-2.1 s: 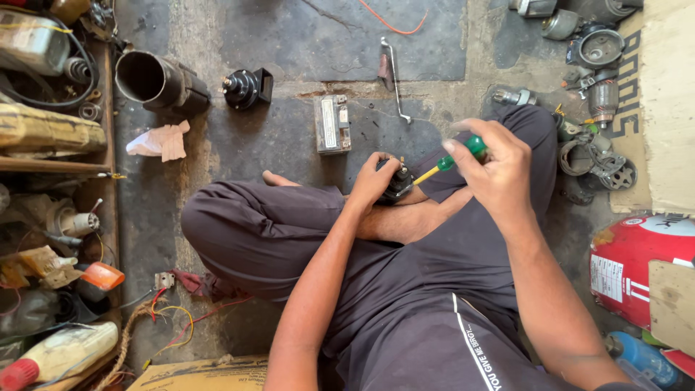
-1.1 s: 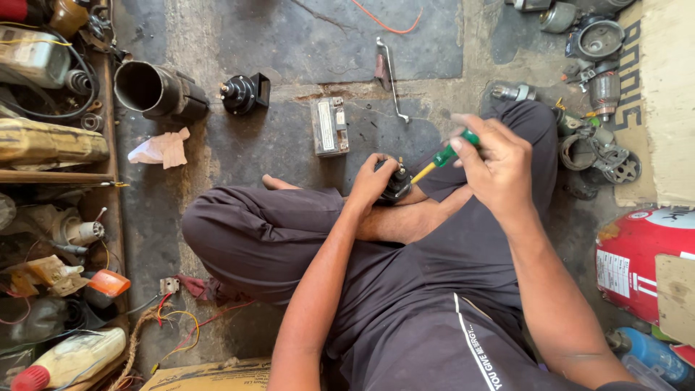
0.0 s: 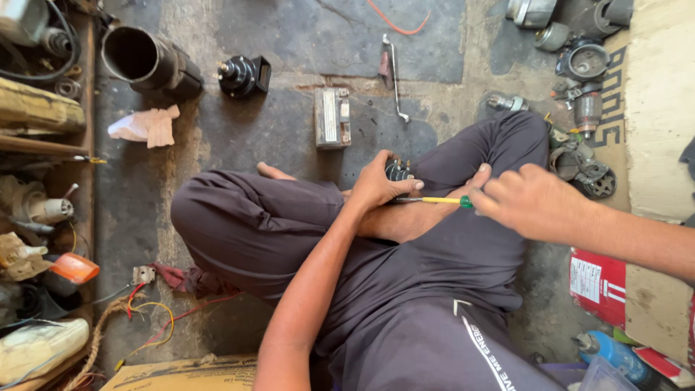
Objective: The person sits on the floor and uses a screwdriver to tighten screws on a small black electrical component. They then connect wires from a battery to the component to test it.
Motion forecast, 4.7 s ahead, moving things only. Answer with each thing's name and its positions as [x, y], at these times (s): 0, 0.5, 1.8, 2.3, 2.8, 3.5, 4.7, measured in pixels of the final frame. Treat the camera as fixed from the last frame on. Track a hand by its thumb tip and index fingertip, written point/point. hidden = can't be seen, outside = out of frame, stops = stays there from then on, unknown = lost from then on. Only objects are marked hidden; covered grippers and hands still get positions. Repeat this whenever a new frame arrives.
right hand: [482, 213]/[481, 184] [482, 221]/[477, 200] [462, 219]/[467, 218] [454, 217]/[454, 210] [481, 222]/[473, 200] [472, 221]/[460, 199] [473, 213]/[485, 213]

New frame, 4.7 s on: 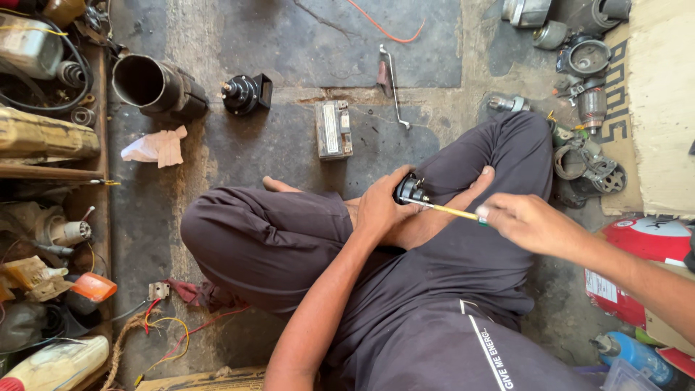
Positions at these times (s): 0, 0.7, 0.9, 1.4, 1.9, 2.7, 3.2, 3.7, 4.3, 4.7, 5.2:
green-handled yellow screwdriver: [462, 214] [462, 217] [460, 223] [459, 219] [458, 221] [458, 224] [455, 233] [456, 236] [453, 235] [448, 236] [478, 198]
black round electric horn: [409, 189] [411, 192] [411, 192] [410, 191] [411, 193] [412, 192] [411, 192] [411, 193] [413, 196] [415, 193] [378, 170]
left hand: [422, 208]/[412, 167] [420, 210]/[412, 170] [416, 210]/[413, 168] [418, 212]/[413, 167] [415, 214]/[412, 170] [417, 213]/[414, 168] [419, 213]/[409, 172] [417, 214]/[407, 173] [416, 217]/[409, 174] [412, 212]/[410, 171] [395, 178]/[370, 150]
right hand: [480, 219]/[492, 219] [486, 231]/[494, 225] [479, 235]/[494, 230] [484, 244]/[492, 225] [483, 243]/[490, 228] [481, 246]/[487, 234] [475, 236]/[468, 250] [471, 237]/[463, 255] [471, 249]/[472, 240] [461, 239]/[462, 260] [508, 226]/[491, 222]

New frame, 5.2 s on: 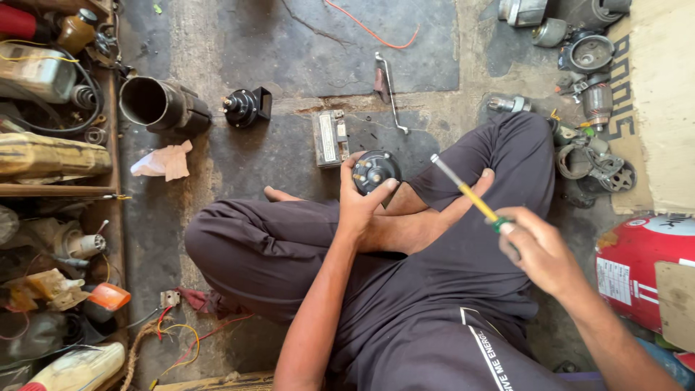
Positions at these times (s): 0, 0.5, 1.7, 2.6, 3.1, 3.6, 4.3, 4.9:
green-handled yellow screwdriver: [477, 200] [440, 211] [424, 220] [420, 227] [426, 216] [424, 208] [418, 209] [417, 202]
black round electric horn: [375, 174] [371, 182] [361, 178] [366, 176] [367, 175] [361, 168] stops
left hand: [391, 182]/[366, 154] [380, 186]/[363, 163] [383, 181]/[351, 169] [385, 185]/[356, 171] [389, 181]/[357, 167] [380, 173]/[352, 159] [379, 171]/[352, 158] [379, 167]/[364, 146]
right hand: [507, 227]/[490, 224] [458, 236]/[459, 214] [437, 245]/[448, 231] [431, 245]/[429, 246] [437, 235]/[435, 242] [430, 236]/[437, 226] [437, 218]/[425, 218] [437, 224]/[428, 216]

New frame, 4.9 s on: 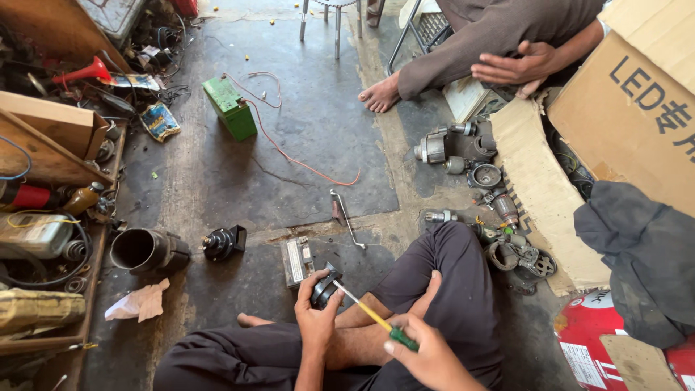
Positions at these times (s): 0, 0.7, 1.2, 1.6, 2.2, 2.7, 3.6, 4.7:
green-handled yellow screwdriver: [377, 317] [372, 314] [365, 311] [361, 305] [348, 304] [346, 303] [356, 307] [351, 310]
black round electric horn: [326, 288] [318, 284] [311, 281] [305, 279] [296, 282] [293, 282] [297, 281] [299, 286]
left hand: [343, 290]/[328, 272] [334, 286]/[319, 267] [326, 281]/[311, 263] [319, 281]/[303, 265] [309, 283]/[292, 268] [307, 283]/[289, 269] [314, 286]/[297, 269] [316, 290]/[294, 266]
right hand: [397, 336]/[389, 330] [388, 320]/[375, 326] [379, 319]/[378, 318] [377, 309]/[374, 310] [369, 309]/[366, 307] [365, 315]/[363, 301] [373, 324]/[369, 312] [367, 336]/[365, 321]

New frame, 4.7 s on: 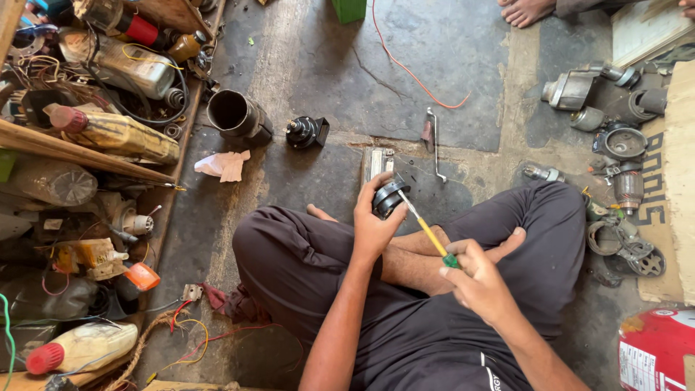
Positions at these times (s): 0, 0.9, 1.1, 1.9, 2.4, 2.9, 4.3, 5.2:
green-handled yellow screwdriver: [432, 236] [491, 254] [501, 263] [505, 255] [508, 262] [510, 257] [456, 148] [456, 148]
black round electric horn: [389, 197] [438, 232] [445, 239] [450, 244] [451, 245] [450, 251] [341, 187] [337, 184]
reddish-brown sandpaper piece: [427, 135] [427, 135] [427, 135] [427, 135] [427, 135] [427, 135] [442, 172] [411, 184]
left hand: [405, 206]/[388, 174] [451, 257]/[445, 225] [460, 262]/[462, 235] [453, 268]/[465, 241] [452, 267]/[461, 242] [454, 271]/[462, 239] [338, 167]/[320, 162] [337, 161]/[317, 160]
right hand: [443, 265]/[443, 250] [510, 279]/[505, 259] [521, 289]/[514, 269] [526, 276]/[529, 268] [523, 277]/[526, 271] [530, 264]/[524, 252] [450, 183]/[445, 170] [416, 189]/[410, 185]

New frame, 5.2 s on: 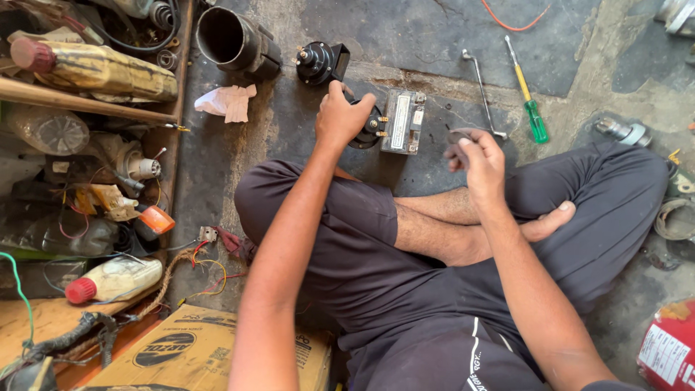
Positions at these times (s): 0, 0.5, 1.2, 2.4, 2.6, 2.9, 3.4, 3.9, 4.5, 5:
black round electric horn: [367, 124] [373, 131] [399, 152] [400, 151] [402, 152] [401, 152] [405, 143] [420, 143] [424, 131] [427, 129]
small grey battery: [403, 122] [403, 122] [428, 127] [426, 125] [429, 126] [441, 126] stops
reddish-brown sandpaper piece: [458, 143] [408, 134] [441, 135] [435, 142] [437, 154] [449, 162] [457, 173] [485, 169] [476, 137] [483, 141]
left hand: [369, 95]/[345, 91] [376, 98]/[351, 94] [386, 124]/[368, 134] [387, 125]/[367, 132] [386, 125]/[367, 132] [386, 124]/[367, 131] [384, 118]/[376, 129] [442, 168]/[402, 98] [442, 148]/[422, 103] [446, 147]/[421, 99]
right hand: [463, 142]/[456, 135] [408, 138]/[411, 129] [447, 135]/[448, 131] [433, 143]/[436, 125] [423, 164]/[432, 140] [444, 157]/[448, 140] [443, 184]/[458, 161] [472, 167]/[473, 160] [481, 137]/[467, 121] [493, 134]/[469, 135]

